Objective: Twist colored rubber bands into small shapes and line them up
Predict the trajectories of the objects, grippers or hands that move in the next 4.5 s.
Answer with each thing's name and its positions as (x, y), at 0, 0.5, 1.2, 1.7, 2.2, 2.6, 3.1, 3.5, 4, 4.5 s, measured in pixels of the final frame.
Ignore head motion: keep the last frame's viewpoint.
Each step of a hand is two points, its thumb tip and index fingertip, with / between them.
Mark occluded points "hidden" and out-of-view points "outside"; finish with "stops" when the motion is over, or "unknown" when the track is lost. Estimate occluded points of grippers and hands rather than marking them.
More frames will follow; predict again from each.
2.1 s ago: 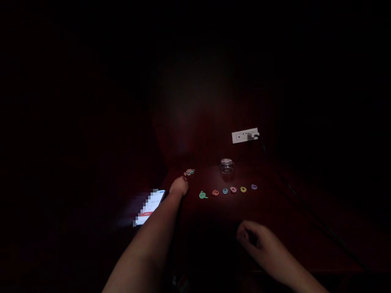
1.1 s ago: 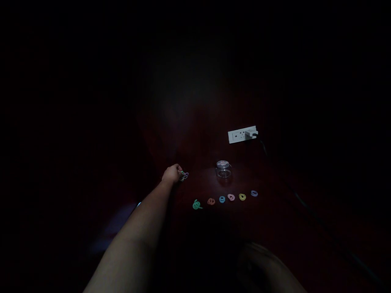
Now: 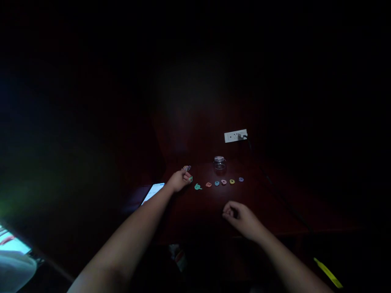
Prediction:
green rubber band: (191, 179) (222, 210) (225, 210) (224, 213) (223, 215) (224, 212) stops
left hand: (191, 183)/(191, 180) (222, 208)/(220, 207) (226, 215)/(222, 213) (225, 216)/(223, 214) (222, 213)/(222, 213) (226, 218)/(224, 212) (224, 212)/(222, 211) (222, 207)/(221, 211) (224, 213)/(224, 213) (221, 212)/(223, 214)

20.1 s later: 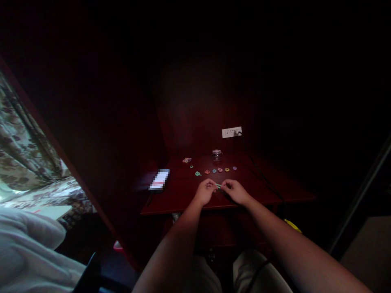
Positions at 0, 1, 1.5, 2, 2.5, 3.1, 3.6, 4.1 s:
green rubber band: (219, 186) (220, 187) (219, 186) (197, 175) (196, 172) (201, 175) (198, 171) (195, 168)
left hand: (216, 187)/(216, 188) (215, 185)/(216, 187) (217, 187)/(217, 188) (197, 176)/(197, 177) (195, 172)/(195, 172) (188, 168)/(189, 166) (203, 174)/(202, 172) (196, 168)/(196, 168)

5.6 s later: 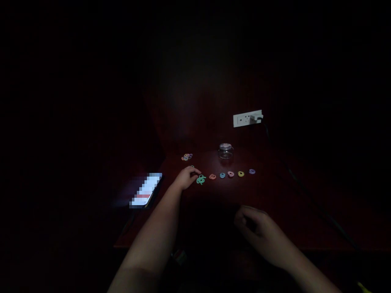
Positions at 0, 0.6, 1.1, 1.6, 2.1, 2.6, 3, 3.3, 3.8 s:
green rubber band: (192, 167) (192, 167) (192, 167) (192, 168) (203, 181) (220, 203) (228, 205) (226, 200) (228, 199)
left hand: (198, 177)/(201, 175) (199, 175)/(199, 175) (201, 181)/(201, 179) (191, 172)/(193, 166) (186, 175)/(187, 176) (217, 200)/(216, 198) (225, 202)/(225, 200) (224, 200)/(226, 196) (227, 203)/(226, 197)
right hand: (238, 221)/(240, 230) (238, 221)/(240, 230) (239, 222)/(241, 230) (239, 222)/(240, 230) (237, 216)/(239, 222) (231, 215)/(228, 209) (227, 208)/(230, 209) (225, 202)/(229, 203) (230, 201)/(233, 203)

